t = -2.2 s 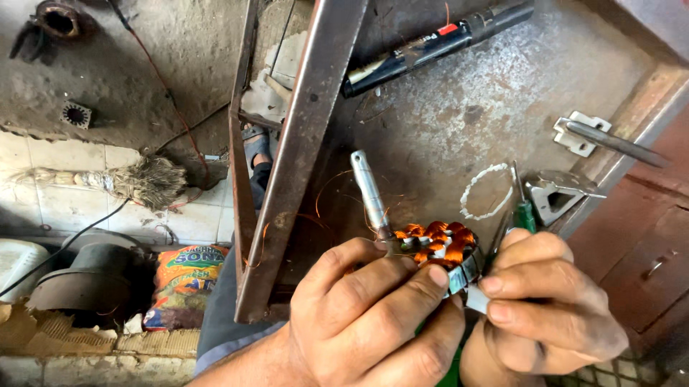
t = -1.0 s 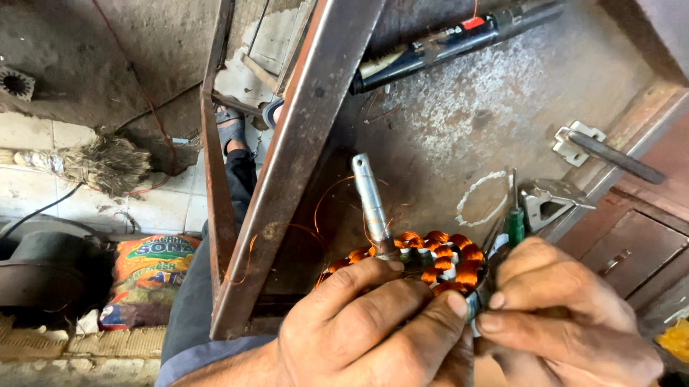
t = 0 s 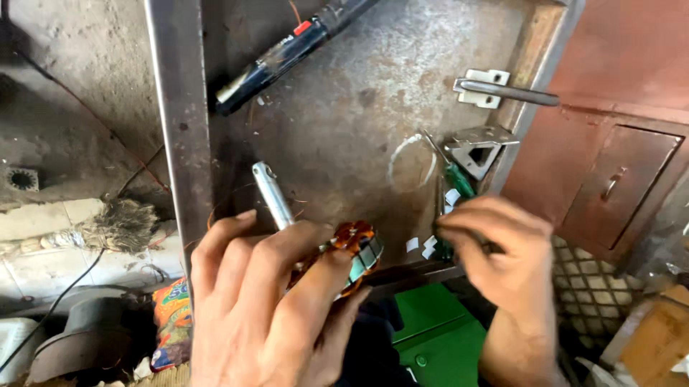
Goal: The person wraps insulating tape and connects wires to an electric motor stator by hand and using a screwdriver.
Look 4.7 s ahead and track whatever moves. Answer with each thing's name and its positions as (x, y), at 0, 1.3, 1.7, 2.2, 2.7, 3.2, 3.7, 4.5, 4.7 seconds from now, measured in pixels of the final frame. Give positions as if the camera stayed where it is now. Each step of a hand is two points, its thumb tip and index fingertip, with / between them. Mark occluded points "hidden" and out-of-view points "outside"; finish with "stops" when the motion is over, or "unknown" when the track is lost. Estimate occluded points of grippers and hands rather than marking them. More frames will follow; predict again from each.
copper-wound motor stator with shaft: (323, 263) (316, 275) (308, 281) (303, 288) (295, 278) (299, 270) (306, 265) (297, 268) (294, 269)
small white insulation piece: hidden hidden hidden (393, 302) (368, 296) (369, 299) (384, 284) (406, 284) (406, 279)
left hand: (341, 284)/(337, 270) (320, 324)/(321, 317) (332, 319)/(312, 352) (337, 321)/(323, 344) (322, 325)/(321, 334) (320, 292)/(329, 314) (328, 284)/(347, 292) (335, 281)/(329, 279) (331, 281)/(333, 276)
right hand: (443, 234)/(448, 224) (378, 288)/(372, 272) (367, 298)/(353, 288) (406, 307)/(411, 293) (373, 329)/(389, 300) (371, 295)/(390, 300) (395, 277)/(411, 274) (411, 295)/(406, 278) (419, 299)/(409, 285)

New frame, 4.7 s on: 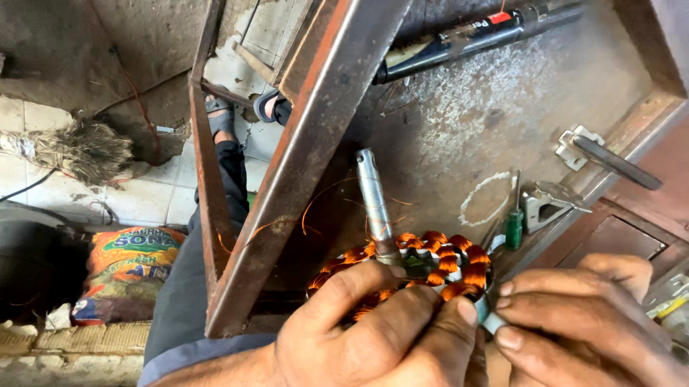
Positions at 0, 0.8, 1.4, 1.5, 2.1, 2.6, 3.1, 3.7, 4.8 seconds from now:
copper-wound motor stator with shaft: (402, 282) (398, 280) (402, 273) (400, 273) (421, 262) (433, 280) (432, 285) (441, 283) (432, 295)
small white insulation piece: (493, 322) (483, 319) hidden hidden hidden (466, 295) (468, 296) (473, 296) hidden
left hand: (449, 311)/(465, 308) (437, 319)/(445, 326) (477, 311)/(461, 290) (454, 302)/(458, 298) (465, 296)/(443, 307) (438, 318)/(441, 308) (457, 327)/(452, 311) (447, 314)/(452, 307) (419, 309)/(434, 334)
right hand: (501, 348)/(502, 332) (500, 317)/(509, 290) (483, 317)/(497, 285) (486, 316)/(493, 288) (454, 319)/(473, 267) (484, 341)/(465, 283) (479, 338)/(469, 282) (485, 338)/(479, 284) (523, 261)/(530, 263)

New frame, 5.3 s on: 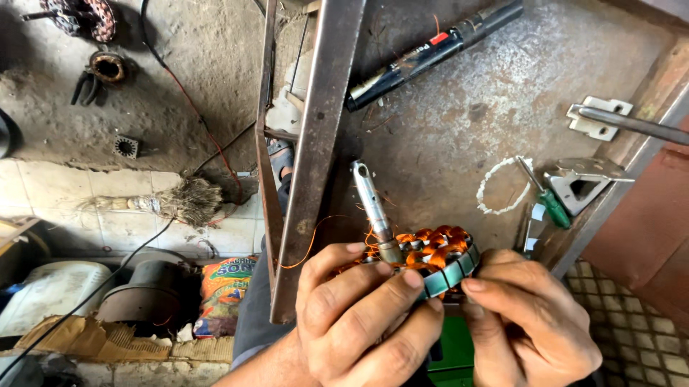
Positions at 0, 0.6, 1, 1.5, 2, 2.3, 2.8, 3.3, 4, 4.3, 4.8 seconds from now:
copper-wound motor stator with shaft: (409, 267) (414, 259) (407, 258) (405, 257) (402, 255) (410, 256) (416, 254) (408, 269) (400, 271) (400, 268) (395, 265)
small white insulation piece: hidden (496, 299) (473, 294) (485, 295) (485, 281) (478, 287) hidden hidden hidden hidden hidden
small white insulation piece: hidden hidden hidden hidden hidden hidden hidden hidden (474, 304) (457, 299) (459, 290)
left hand: (435, 304)/(437, 303) (430, 295)/(451, 303) (427, 291)/(450, 298) (439, 293)/(438, 284) (431, 274)/(446, 273) (437, 289)/(448, 277) (443, 281)/(450, 275) (414, 291)/(376, 286) (422, 293)/(426, 309) (418, 300)/(438, 306) (416, 290)/(439, 301)
right hand: (461, 289)/(476, 275) (492, 282)/(517, 289) (499, 336)/(499, 297) (493, 306)/(496, 282) (485, 303)/(489, 280) (479, 279)/(507, 264) (479, 272)/(504, 256) (556, 255)/(564, 243) (478, 288)/(494, 305) (481, 317)/(477, 295) (464, 290)/(471, 295)

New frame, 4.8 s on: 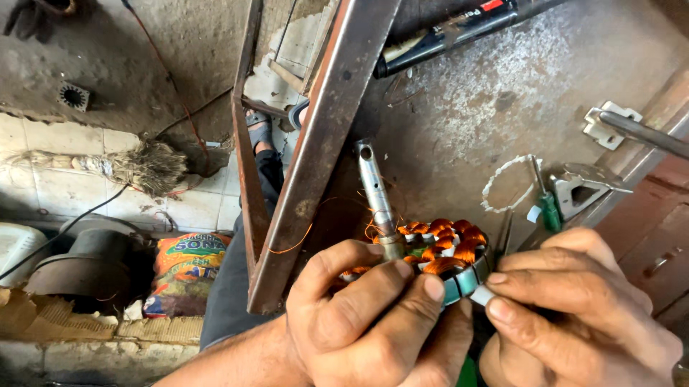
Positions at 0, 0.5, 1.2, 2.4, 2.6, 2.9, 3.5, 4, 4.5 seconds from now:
small white insulation piece: hidden hidden hidden hidden hidden (487, 278) (486, 308) (456, 306) (518, 335)
left hand: (437, 293)/(466, 308) (444, 295)/(437, 293) (444, 295)/(442, 302) (422, 305)/(433, 328) (424, 308)/(441, 319) (428, 304)/(438, 317) (438, 307)/(442, 318) (434, 301)/(453, 313) (434, 286)/(461, 313)
right hand: (486, 296)/(497, 303) (483, 318)/(496, 294) (507, 289)/(562, 241) (487, 274)/(497, 270) (489, 278)/(496, 271) (490, 281)/(500, 273) (491, 306)/(509, 287) (456, 300)/(470, 281) (532, 343)/(540, 326)

